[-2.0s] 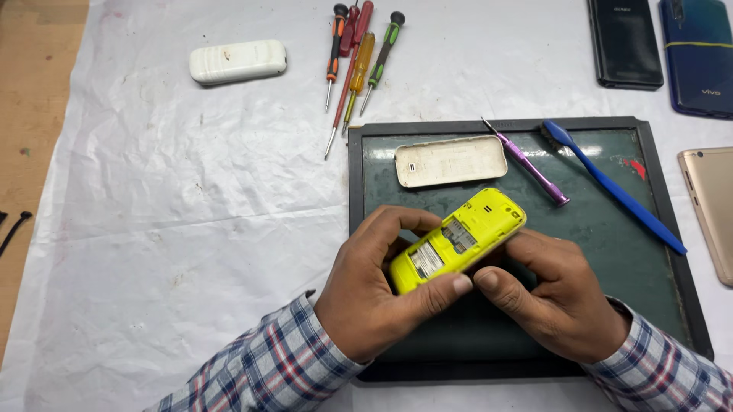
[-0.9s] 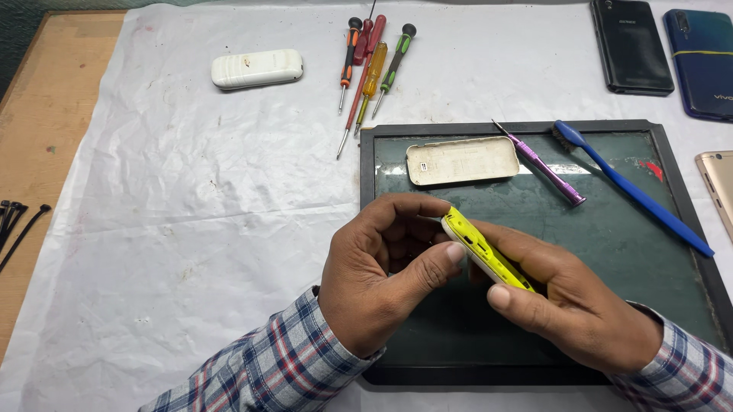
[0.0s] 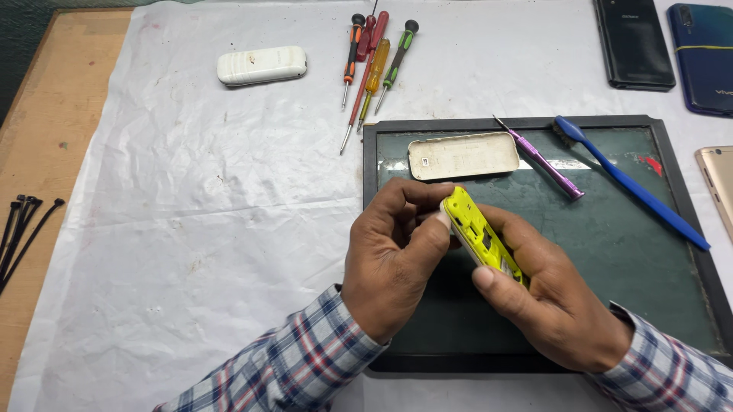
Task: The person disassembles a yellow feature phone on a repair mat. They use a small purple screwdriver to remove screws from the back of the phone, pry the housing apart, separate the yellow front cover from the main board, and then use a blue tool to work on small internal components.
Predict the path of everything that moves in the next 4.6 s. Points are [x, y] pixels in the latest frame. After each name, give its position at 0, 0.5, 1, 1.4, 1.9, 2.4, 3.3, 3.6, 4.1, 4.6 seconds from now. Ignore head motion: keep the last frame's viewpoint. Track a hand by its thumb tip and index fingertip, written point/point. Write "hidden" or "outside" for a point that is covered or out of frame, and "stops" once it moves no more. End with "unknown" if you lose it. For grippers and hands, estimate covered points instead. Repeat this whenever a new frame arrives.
yellow feature phone: [483, 239] [502, 244] [498, 309] [538, 337] [551, 378] [570, 393] [590, 398] [585, 408] outside outside
left hand: [443, 217]/[454, 197] [476, 218]/[483, 191] [489, 305]/[493, 228] [533, 351]/[525, 242] [556, 389]/[542, 293] [573, 404]/[568, 318] outside/[569, 319] outside/[566, 324] outside/[536, 337] outside/[533, 363]
right hand: [483, 276]/[466, 213] [494, 282]/[483, 216] [523, 301]/[486, 259] [559, 315]/[521, 282] [568, 348]/[528, 316] [585, 363]/[543, 333] [596, 368]/[552, 338] [585, 364]/[539, 335] [581, 385]/[533, 369] [450, 293]/[441, 276]

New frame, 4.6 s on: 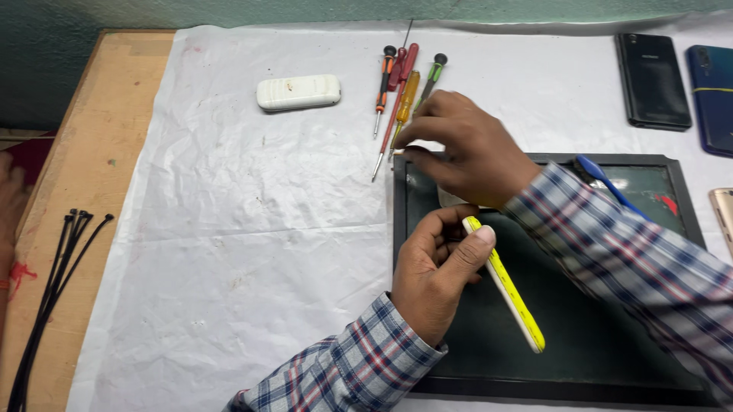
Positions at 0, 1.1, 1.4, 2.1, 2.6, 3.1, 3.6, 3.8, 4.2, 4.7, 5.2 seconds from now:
yellow feature phone: [505, 284] [492, 294] [511, 276] [514, 281] [539, 287] [529, 288] [522, 280] [520, 278] [519, 274] [492, 247] [496, 244]
long red screwdriver: [394, 111] [409, 97] [594, 129] [687, 370] [573, 237] [558, 249] [549, 242] [546, 239] [543, 240] [614, 281] [702, 333]
left hand: [486, 233]/[477, 213] [469, 255]/[465, 229] [477, 250]/[470, 224] [499, 294]/[480, 251] [525, 326]/[517, 265] [527, 345]/[512, 239] [520, 333]/[510, 238] [518, 332]/[511, 228] [522, 328]/[513, 215] [487, 300]/[489, 175] [486, 295]/[503, 179]
right hand: [410, 159]/[403, 145] [419, 159]/[393, 152] [568, 202]/[529, 202] [532, 278]/[532, 264] [548, 240]/[535, 217] [526, 244]/[521, 223] [518, 240]/[514, 217] [515, 240]/[513, 220] [512, 238]/[507, 214] [548, 244]/[537, 245] [524, 298]/[515, 287]

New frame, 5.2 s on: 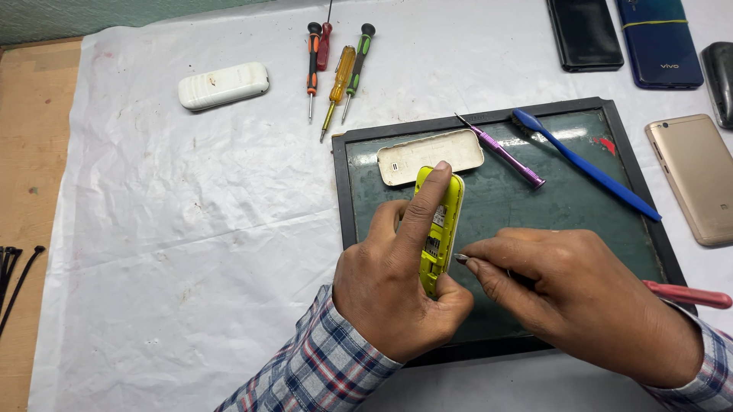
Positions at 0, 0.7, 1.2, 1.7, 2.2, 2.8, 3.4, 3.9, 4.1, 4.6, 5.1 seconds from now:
yellow feature phone: [441, 229] [430, 221] [431, 217] [433, 214] [435, 213] [436, 212] [433, 208] [433, 205] stops
long red screwdriver: [653, 288] [670, 312] [635, 296] [455, 243] [451, 244] [453, 241] [453, 237] [615, 259] [654, 286] [456, 230] [455, 228]
left hand: [440, 283]/[436, 159] [434, 269]/[439, 160] [440, 258]/[444, 159] [446, 256]/[447, 156] [451, 251]/[455, 159] [447, 252]/[457, 156] [445, 249]/[450, 152] [444, 246]/[453, 145] [444, 248]/[458, 145] [445, 243]/[451, 146] [446, 240]/[452, 144]
right hand: [483, 276]/[474, 266] [463, 265]/[459, 258] [466, 270]/[451, 245] [460, 251]/[451, 254] [456, 249]/[464, 272] [466, 253]/[461, 256] [464, 250]/[455, 253] [480, 245]/[465, 223] [468, 251]/[455, 237] [471, 245]/[456, 235] [465, 240]/[453, 236]

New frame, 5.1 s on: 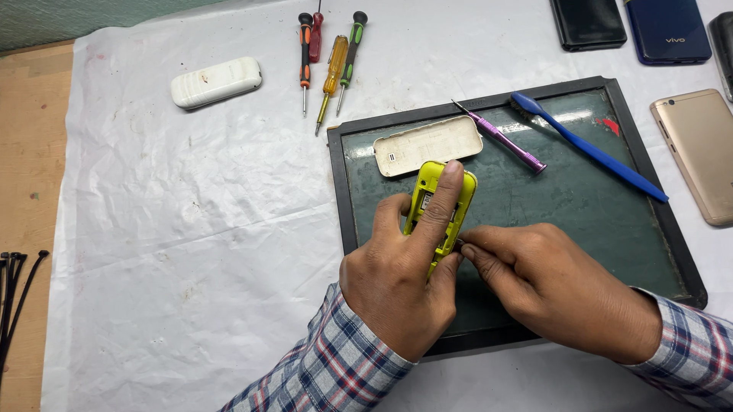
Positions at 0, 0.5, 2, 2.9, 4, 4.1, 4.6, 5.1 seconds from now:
long red screwdriver: [460, 243] [638, 275] [502, 210] [477, 238] [476, 245] [469, 237] [477, 249] [468, 242]
left hand: [451, 257]/[454, 162] [451, 258]/[459, 166] [461, 261]/[429, 154] [467, 250]/[435, 145] [452, 265]/[456, 163] [452, 264]/[452, 165] [452, 267]/[454, 165] [448, 266]/[458, 168]
right hand: [471, 256]/[458, 250] [481, 251]/[474, 228] [511, 231]/[503, 206] [492, 258]/[480, 244] [498, 262]/[484, 264] [502, 265]/[484, 243] [493, 262]/[473, 271] [498, 268]/[479, 249]

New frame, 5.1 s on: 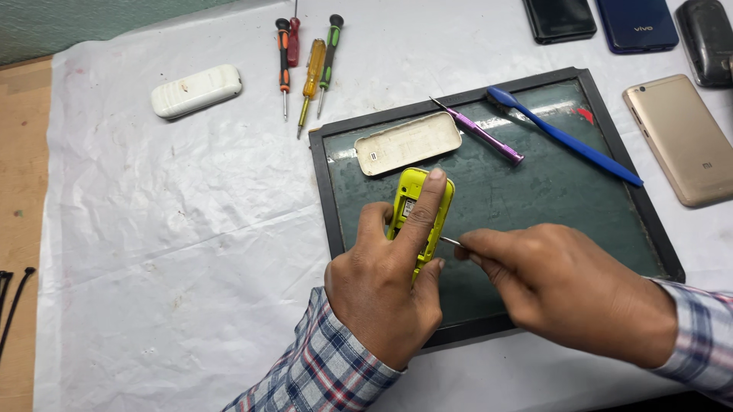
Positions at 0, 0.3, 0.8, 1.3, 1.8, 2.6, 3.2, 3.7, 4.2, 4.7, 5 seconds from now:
long red screwdriver: [454, 243] [452, 242] [463, 236] [649, 280] [459, 233] [457, 231] [452, 225] [462, 228] [467, 229] [466, 224] [626, 346]
left hand: [434, 268]/[437, 170] [435, 266]/[431, 167] [439, 266]/[426, 162] [432, 266]/[427, 166] [431, 265]/[423, 166] [429, 268]/[426, 165] [421, 269]/[430, 166] [422, 268]/[384, 157] [436, 234]/[408, 191] [445, 227]/[406, 184] [443, 225]/[400, 176]
right hand: [484, 267]/[464, 250] [490, 268]/[467, 240] [477, 250]/[457, 259] [508, 255]/[488, 236] [474, 243]/[460, 262] [478, 251]/[461, 246] [475, 248]/[459, 238] [482, 247]/[468, 240] [483, 244]/[467, 254] [485, 236]/[461, 251] [479, 229]/[460, 250]

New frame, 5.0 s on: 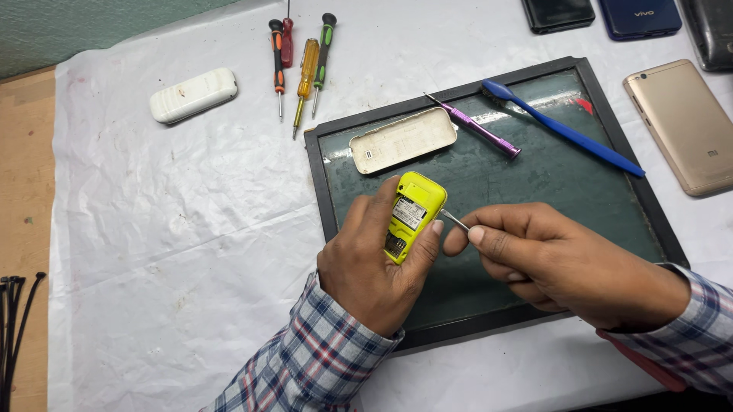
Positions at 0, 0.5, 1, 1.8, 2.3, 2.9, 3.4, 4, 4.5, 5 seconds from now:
yellow feature phone: [408, 222] [416, 224] [419, 221] [426, 228] [435, 230] [456, 237] [457, 243] [472, 254] [446, 236] [418, 228]
long red screwdriver: [624, 347] [453, 219] [477, 225] [479, 251] [479, 252] [498, 253] [496, 251] [695, 277] [515, 215] [452, 192]
left hand: [437, 227]/[394, 178] [437, 228]/[397, 180] [441, 230]/[413, 181] [457, 251]/[439, 183] [462, 253]/[444, 184] [475, 264]/[465, 195] [480, 270]/[470, 202] [488, 280]/[482, 214] [475, 263]/[453, 190] [446, 227]/[432, 193]
right hand: [475, 229]/[457, 250] [483, 247]/[468, 216] [491, 237]/[481, 255] [493, 264]/[484, 280] [494, 265]/[480, 277] [517, 266]/[497, 260] [512, 265]/[505, 280] [562, 286]/[537, 270] [507, 254]/[508, 237] [447, 209]/[433, 220]

